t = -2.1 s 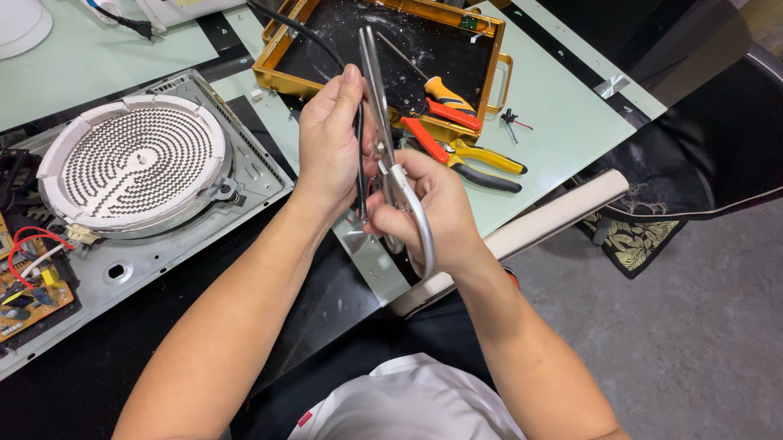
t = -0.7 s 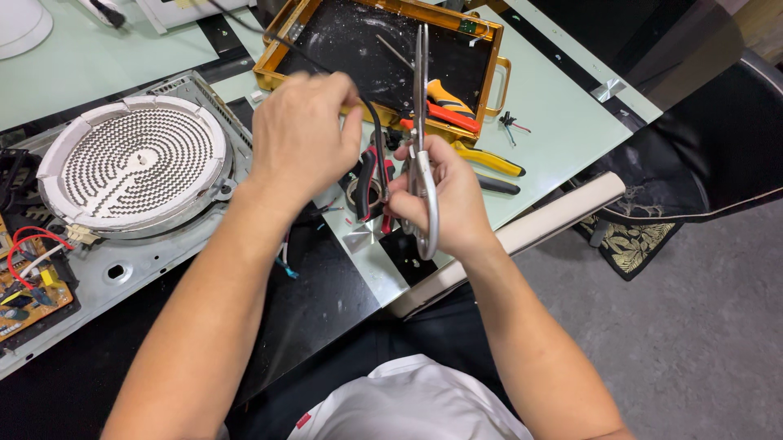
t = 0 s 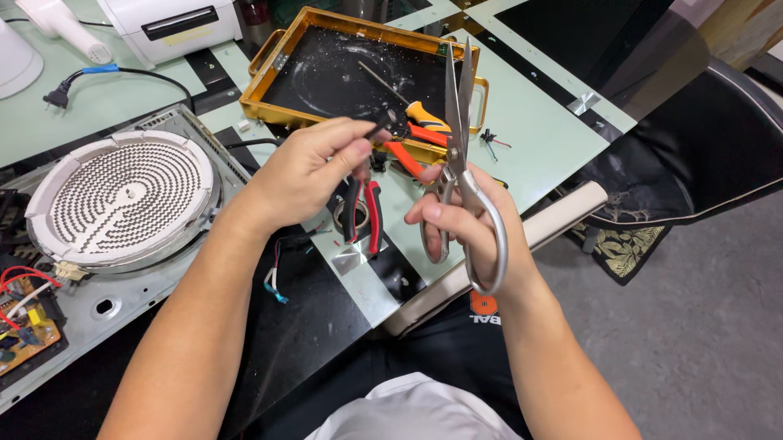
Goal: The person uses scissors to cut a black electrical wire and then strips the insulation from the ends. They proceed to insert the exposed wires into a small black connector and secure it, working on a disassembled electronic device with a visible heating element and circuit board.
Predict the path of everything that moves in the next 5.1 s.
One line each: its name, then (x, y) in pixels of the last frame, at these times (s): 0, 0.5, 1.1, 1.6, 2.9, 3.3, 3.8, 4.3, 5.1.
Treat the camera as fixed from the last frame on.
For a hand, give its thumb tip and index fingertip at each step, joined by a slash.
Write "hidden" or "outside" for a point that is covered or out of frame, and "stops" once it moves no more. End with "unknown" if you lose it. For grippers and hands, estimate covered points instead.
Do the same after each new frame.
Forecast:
silver metal scissors: (456, 169) (407, 177) (454, 190) (477, 149) (394, 296) (398, 293) (400, 293) stops
black power cord with plug: (239, 144) (222, 129) (233, 120) (277, 135) (264, 70) (276, 74) (277, 76) (285, 82) (274, 88)
left hand: (368, 147)/(385, 139) (315, 92)/(332, 109) (350, 98)/(373, 96) (415, 190)/(419, 176) (279, 77)/(319, 88) (288, 80)/(326, 92) (293, 86)/(328, 101) (305, 94)/(336, 109) (291, 96)/(328, 114)
right hand: (432, 208)/(423, 174) (387, 223)/(384, 195) (437, 230)/(424, 205) (438, 180)/(441, 162) (401, 330)/(383, 322) (400, 325)/(385, 318) (396, 325)/(387, 315) (420, 314)/(394, 320) (389, 319)/(400, 321)

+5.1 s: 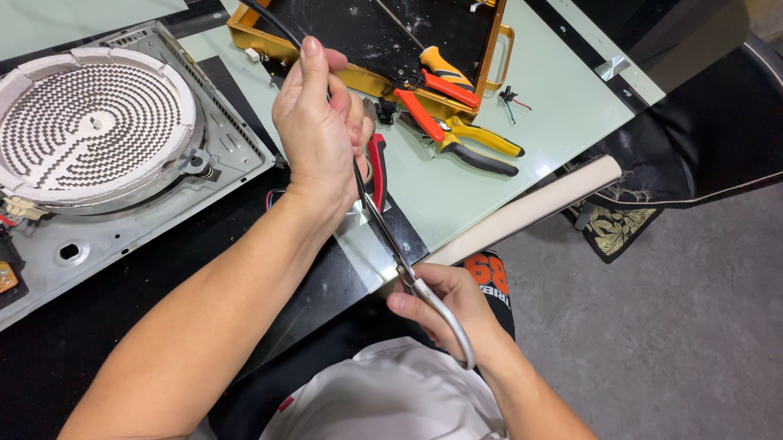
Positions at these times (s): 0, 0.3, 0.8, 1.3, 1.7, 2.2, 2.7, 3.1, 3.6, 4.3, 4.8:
silver metal scissors: (407, 274) (410, 274) (425, 278) (410, 272) (406, 269) (408, 271) (423, 279) (411, 283) (408, 282) (440, 277) (417, 303)
black power cord with plug: (281, 27) (290, 23) (258, 4) (263, 6) (269, 10) (281, 19) (284, 41) (184, 45) (186, 48) (204, 49) (190, 26)
left hand: (301, 40)/(343, 67) (310, 38)/(348, 66) (277, 17)/(317, 35) (284, 19)/(326, 44) (289, 25)/(332, 50) (298, 34)/(340, 55) outside/(301, 11) (190, 20)/(253, 52) (207, 28)/(262, 57) (222, 29)/(274, 65) (204, 8)/(261, 44)
right hand: (388, 301)/(398, 303) (386, 307)/(400, 306) (418, 314)/(407, 294) (403, 301)/(394, 297) (396, 297)/(391, 293) (391, 293)/(397, 301) (409, 309)/(413, 308) (398, 309)/(399, 310) (393, 314)/(404, 315) (428, 318)/(422, 300) (419, 342)/(403, 323)

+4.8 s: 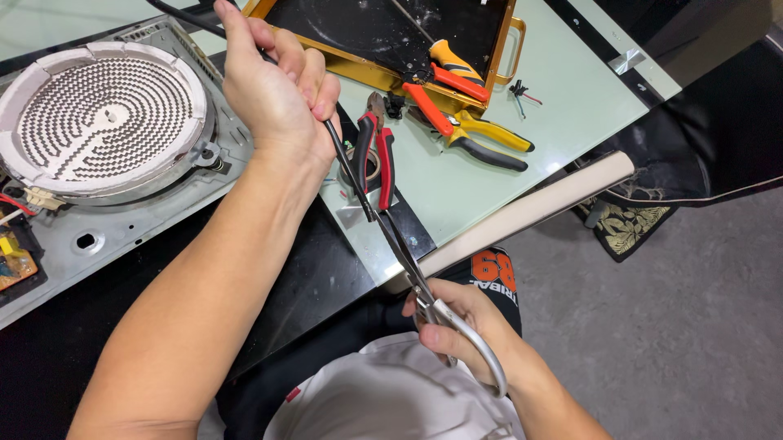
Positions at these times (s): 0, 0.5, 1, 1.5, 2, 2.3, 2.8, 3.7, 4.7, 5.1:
silver metal scissors: (423, 296) (423, 295) (451, 157) (498, 63) (462, 95) (413, 123) (457, 132) stops
black power cord with plug: (198, 22) (201, 19) (191, 35) (244, 60) (167, 77) (122, 86) (116, 71) (119, 74) (117, 45) (148, 8)
left hand: (212, 3)/(268, 39) outside/(263, 36) (196, 11)/(262, 28) (349, 90)/(347, 136) (364, 135)/(353, 118) (295, 91)/(295, 88) (319, 95)/(308, 83) (296, 81)/(303, 96) (307, 50)/(316, 81) outside/(288, 65)
right hand: (425, 335)/(409, 316) (429, 332)/(407, 313) (393, 183)/(405, 159) (426, 94)/(436, 72) (418, 117)/(426, 120) (404, 151)/(429, 131) (349, 105)/(352, 88) (339, 60)/outside (328, 28)/outside outside

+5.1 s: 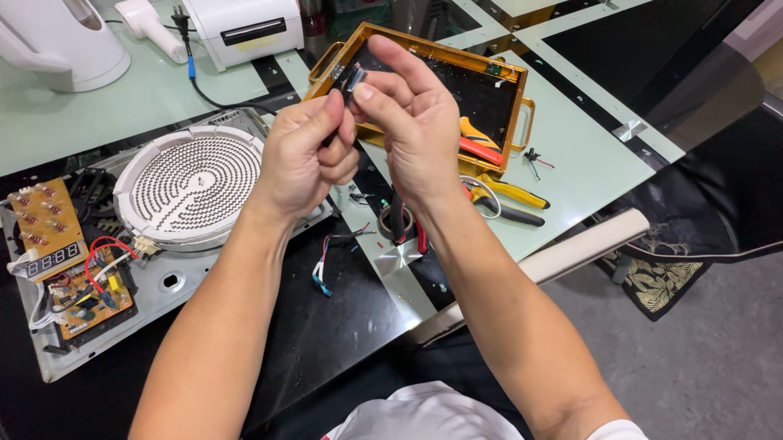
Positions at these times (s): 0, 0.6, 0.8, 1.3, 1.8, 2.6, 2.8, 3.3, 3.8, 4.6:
black power cord with plug: (245, 105) (237, 98) (237, 98) (237, 101) (241, 94) (244, 90) (245, 95) (236, 99) (231, 107) (230, 114)
left hand: (327, 92)/(339, 138) (319, 86)/(332, 134) (359, 92)/(359, 95) (330, 86)/(344, 119) (331, 112)/(334, 152) (374, 92)/(373, 97) (366, 88)/(379, 117) (314, 81)/(330, 123) (373, 76)/(360, 50) (367, 86)/(386, 103)
right hand: (364, 90)/(375, 41) (366, 80)/(344, 69) (384, 58)/(371, 45) (384, 58)/(361, 49) (370, 85)/(354, 106) (420, 67)/(402, 71) (403, 64)/(382, 76) (368, 80)/(347, 56) (403, 55)/(392, 48) (392, 87)/(386, 83)

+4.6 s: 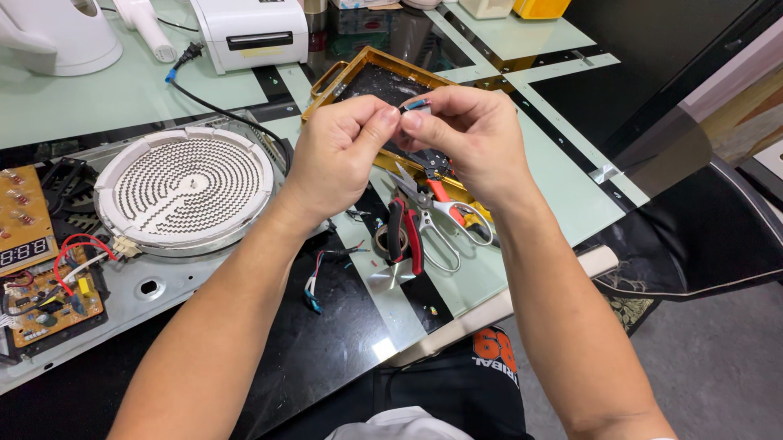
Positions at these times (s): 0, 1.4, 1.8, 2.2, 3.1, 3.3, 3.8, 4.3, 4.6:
black power cord with plug: (254, 125) (269, 125) (281, 119) (290, 120) (285, 122) (275, 123) (255, 124) (253, 129) (251, 136)
left hand: (392, 115)/(406, 132) (391, 134)/(390, 165) (410, 155)/(407, 152) (412, 166)/(402, 168) (406, 181)/(403, 187) (409, 177)/(411, 173) (400, 197)/(410, 166) (379, 203)/(380, 184) (375, 203)/(375, 186)
right hand: (413, 118)/(407, 113) (425, 127)/(413, 124) (432, 135)/(417, 136) (428, 147)/(417, 147) (454, 152)/(444, 154) (414, 179)/(404, 179) (397, 169)/(406, 172) (404, 186)/(416, 201) (390, 205)/(389, 188)

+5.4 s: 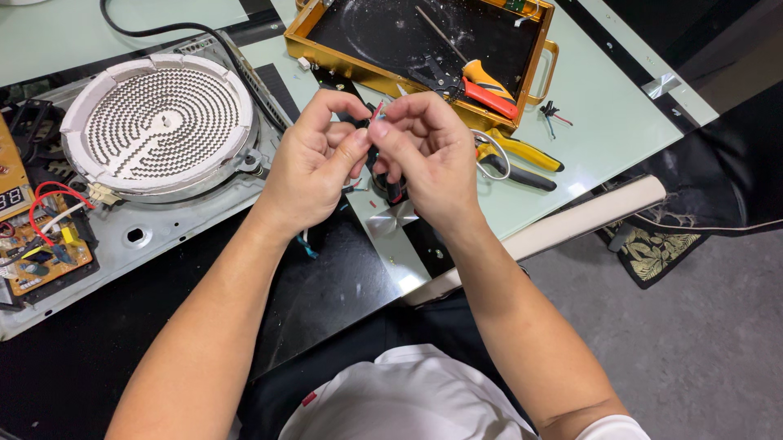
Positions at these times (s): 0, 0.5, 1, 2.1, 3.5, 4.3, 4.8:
left hand: (368, 135)/(366, 122) (362, 133)/(361, 118) (363, 133)/(360, 122) (368, 150)/(365, 133) (355, 152)/(353, 163) (341, 153)/(337, 167) (355, 160)/(361, 163)
right hand: (380, 126)/(388, 115) (392, 124)/(389, 122) (380, 130)/(382, 101) (391, 136)/(384, 115) (380, 154)/(373, 132) (369, 159)/(354, 130) (381, 154)/(368, 134)

